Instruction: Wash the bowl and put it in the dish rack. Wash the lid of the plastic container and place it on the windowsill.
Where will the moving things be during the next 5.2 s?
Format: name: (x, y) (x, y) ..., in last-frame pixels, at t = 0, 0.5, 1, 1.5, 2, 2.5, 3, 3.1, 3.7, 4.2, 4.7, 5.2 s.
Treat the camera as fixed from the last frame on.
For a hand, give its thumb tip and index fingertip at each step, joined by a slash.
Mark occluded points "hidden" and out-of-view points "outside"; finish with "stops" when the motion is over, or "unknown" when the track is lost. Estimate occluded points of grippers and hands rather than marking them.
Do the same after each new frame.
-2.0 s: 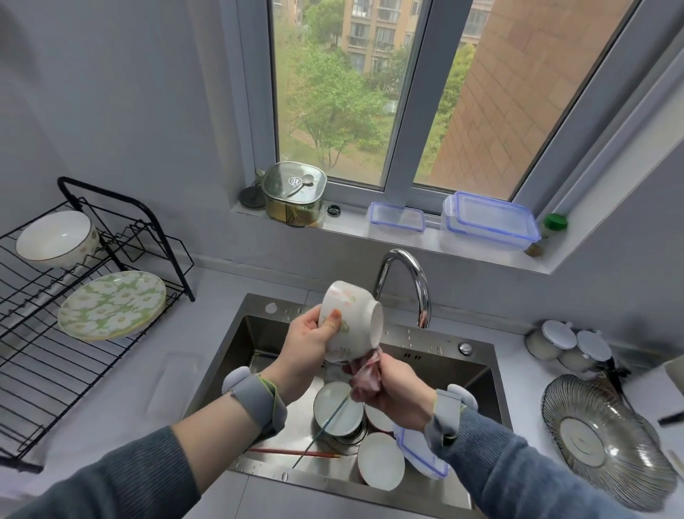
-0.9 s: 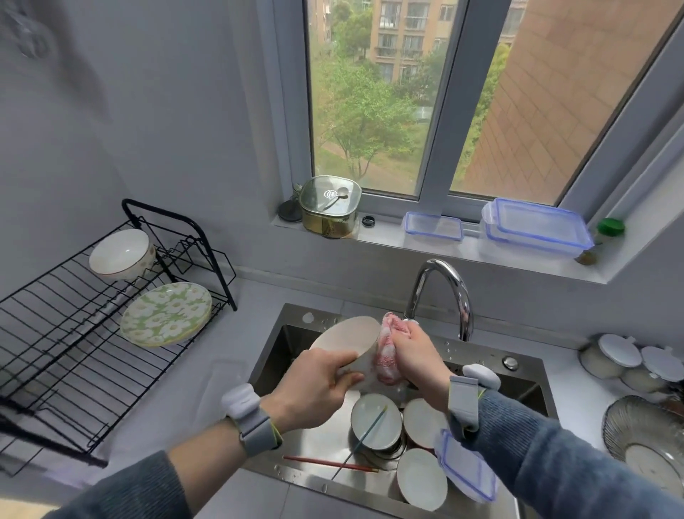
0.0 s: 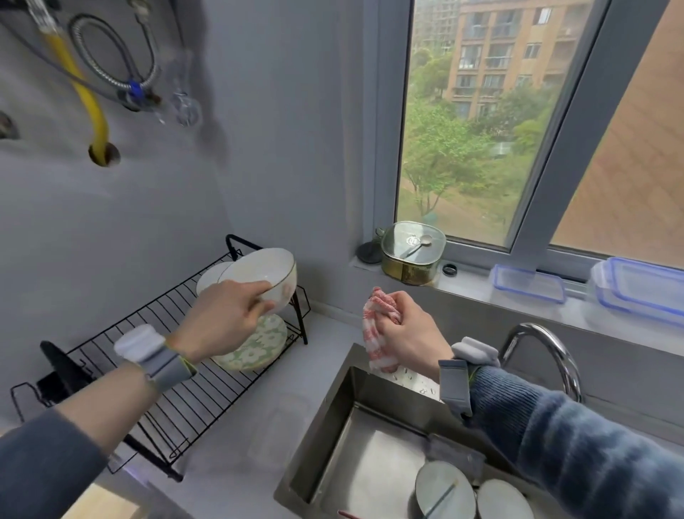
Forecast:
white floral bowl: (262, 278) (261, 357) (183, 385) (177, 402) (189, 410) stops
pink and white dishcloth: (378, 326) (362, 378) (359, 428) (419, 478) outside outside outside outside outside outside outside (485, 511)
clear container lid with blue rim: outside outside outside outside outside outside outside outside outside outside outside (482, 499)
left hand: (274, 298)/(258, 310) (274, 378)/(262, 384) (204, 402)/(208, 403) (202, 425)/(197, 421) (348, 467)/(342, 438) (343, 486)/(339, 454) outside outside outside outside (480, 504)/(480, 512) (467, 489)/(479, 517)
right hand: (382, 310)/(381, 305) (362, 364)/(363, 355) (355, 416)/(355, 405) (413, 471)/(415, 457) outside outside outside outside outside outside outside outside/(476, 486)

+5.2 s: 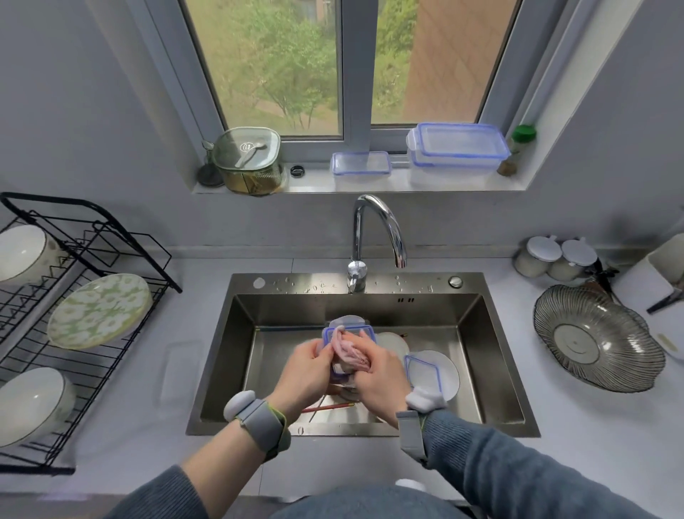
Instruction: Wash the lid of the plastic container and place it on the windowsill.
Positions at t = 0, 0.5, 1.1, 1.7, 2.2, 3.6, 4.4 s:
pink and white dishcloth: (348, 351) (339, 333) (367, 322) (400, 323) (331, 332) (372, 305) (346, 309)
clear container lid with blue rim: (347, 345) (336, 328) (347, 352) (324, 343) (332, 323) (339, 341) (329, 335)
left hand: (335, 343)/(347, 357) (325, 329)/(337, 340) (350, 377)/(342, 318) (308, 327)/(325, 328) (319, 317)/(342, 330) (358, 364)/(340, 312) (327, 298)/(365, 312)
right hand: (359, 372)/(341, 337) (354, 355)/(333, 317) (376, 340)/(362, 324) (405, 339)/(395, 324) (332, 349)/(328, 324) (355, 328)/(357, 315) (352, 324)/(339, 306)

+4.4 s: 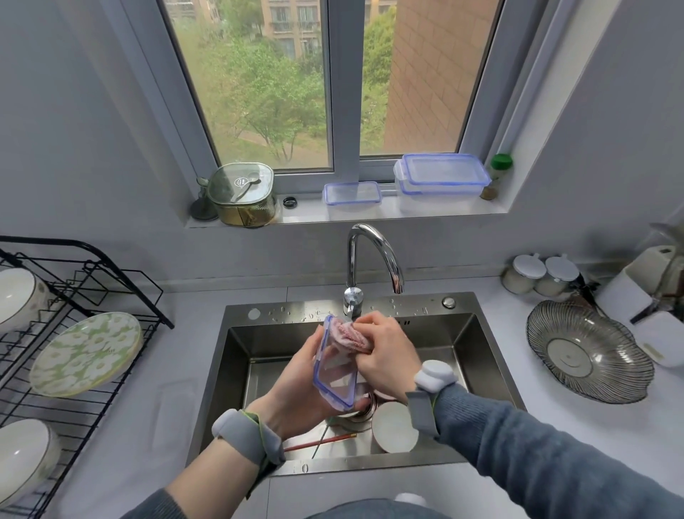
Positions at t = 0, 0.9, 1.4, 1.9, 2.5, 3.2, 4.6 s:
pink and white dishcloth: (348, 338) (334, 371) (322, 360) (350, 331) (339, 330) (346, 349) (334, 331)
clear container lid with blue rim: (335, 366) (325, 343) (318, 343) (334, 353) (328, 360) (319, 360) (328, 377)
left hand: (330, 328)/(369, 340) (313, 319)/(343, 326) (306, 321)/(343, 330) (321, 323)/(356, 328) (316, 328)/(352, 333) (324, 330)/(347, 348) (313, 347)/(324, 347)
right hand: (356, 353)/(341, 334) (332, 380)/(328, 376) (322, 371)/(314, 366) (348, 345)/(349, 343) (335, 343)/(341, 353) (338, 357)/(337, 358) (340, 345)/(330, 328)

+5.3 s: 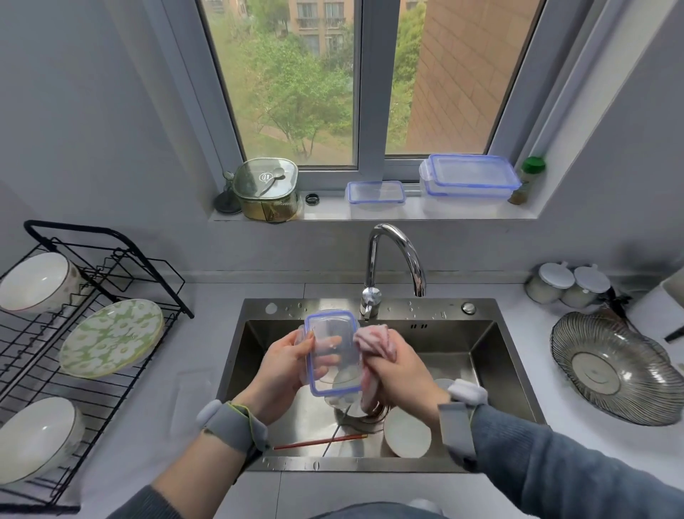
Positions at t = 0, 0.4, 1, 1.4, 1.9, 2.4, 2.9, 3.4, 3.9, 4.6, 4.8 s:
pink and white dishcloth: (373, 353) (368, 346) (311, 380) (330, 414) (355, 474) (364, 499) stops
clear container lid with blue rim: (333, 354) (332, 363) (292, 373) (202, 383) (186, 388) (222, 392) (303, 473) (316, 472) (297, 496) (298, 488) (298, 485)
clear plastic container: (193, 401) (193, 401) (193, 401) (193, 401) (180, 398) (221, 399) (299, 483) (314, 484) (298, 499) stops
left hand: (315, 336)/(328, 333) (328, 345)/(323, 336) (289, 322)/(320, 343) (239, 383)/(181, 369) (219, 393)/(160, 384) (243, 406)/(207, 381) (317, 508)/(295, 443) (342, 496)/(290, 431) (276, 515)/outside (273, 507)/(256, 508) (268, 503)/(258, 502)
right hand: (366, 360)/(361, 347) (351, 362)/(352, 340) (306, 390)/(303, 385) (325, 427)/(330, 418) (353, 480)/(349, 459) (350, 448)/(347, 440) (343, 473)/(339, 467) (331, 467)/(334, 443) (330, 474)/(334, 465) (328, 485)/(338, 473) (328, 481)/(331, 463)

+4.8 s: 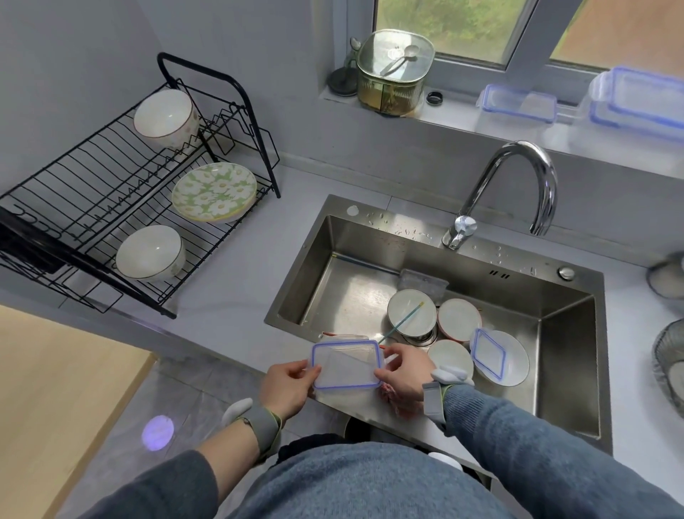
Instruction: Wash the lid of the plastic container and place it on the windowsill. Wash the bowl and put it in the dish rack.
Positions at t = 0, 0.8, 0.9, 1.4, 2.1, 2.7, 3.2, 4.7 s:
clear container lid with blue rim: (346, 365) (354, 366) (354, 363) (357, 365) (417, 210) (559, 49) (546, 66) (542, 71)
clear plastic container: (346, 371) (354, 370) (354, 368) (357, 369) (417, 216) (556, 62) (542, 78) (535, 86)
left hand: (319, 368)/(309, 365) (344, 394)/(346, 327) (343, 396)/(348, 329) (342, 394)/(350, 336) (416, 259)/(386, 170) (544, 86)/(512, 12) (536, 87)/(511, 44) (367, 342)/(376, 327)
right hand: (374, 372)/(380, 360) (375, 369)/(379, 369) (375, 368)/(377, 370) (375, 367)/(378, 375) (449, 229)/(444, 230) (588, 84)/(590, 71) (567, 103)/(576, 84) (416, 405)/(415, 391)

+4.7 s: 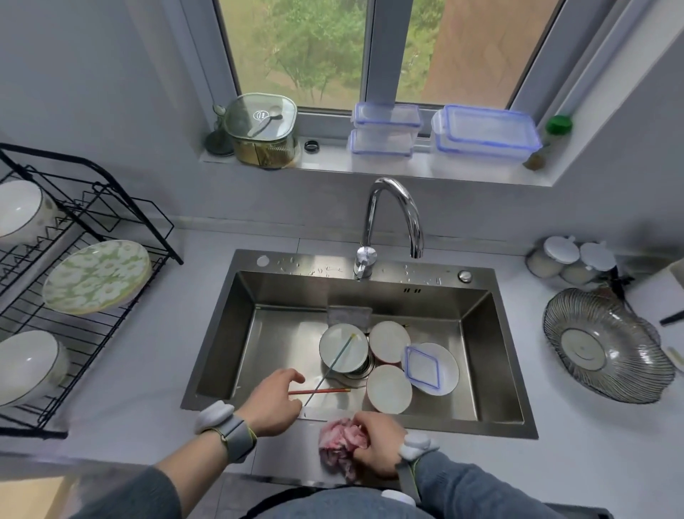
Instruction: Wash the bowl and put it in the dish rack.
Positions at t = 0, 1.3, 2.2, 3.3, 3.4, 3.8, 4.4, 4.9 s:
pink and white dishcloth: (341, 444) (455, 393) (458, 394) (411, 356) (406, 359) (394, 366) (404, 341) (427, 336)
red-rimmed white bowl: (389, 341) (389, 341) (396, 328) (371, 356) (367, 355) (351, 347) (350, 338) (366, 332)
left hand: (293, 400)/(302, 379) (393, 362)/(380, 369) (384, 345)/(393, 358) (355, 364)/(351, 381) (355, 363)/(352, 374) (336, 346)/(341, 352) (345, 327)/(340, 314) (364, 320)/(355, 303)
right hand: (354, 451)/(352, 435) (458, 386)/(453, 389) (459, 390)/(458, 387) (392, 363)/(399, 360) (388, 364)/(391, 365) (386, 348)/(383, 359) (403, 332)/(407, 340) (423, 325)/(427, 334)

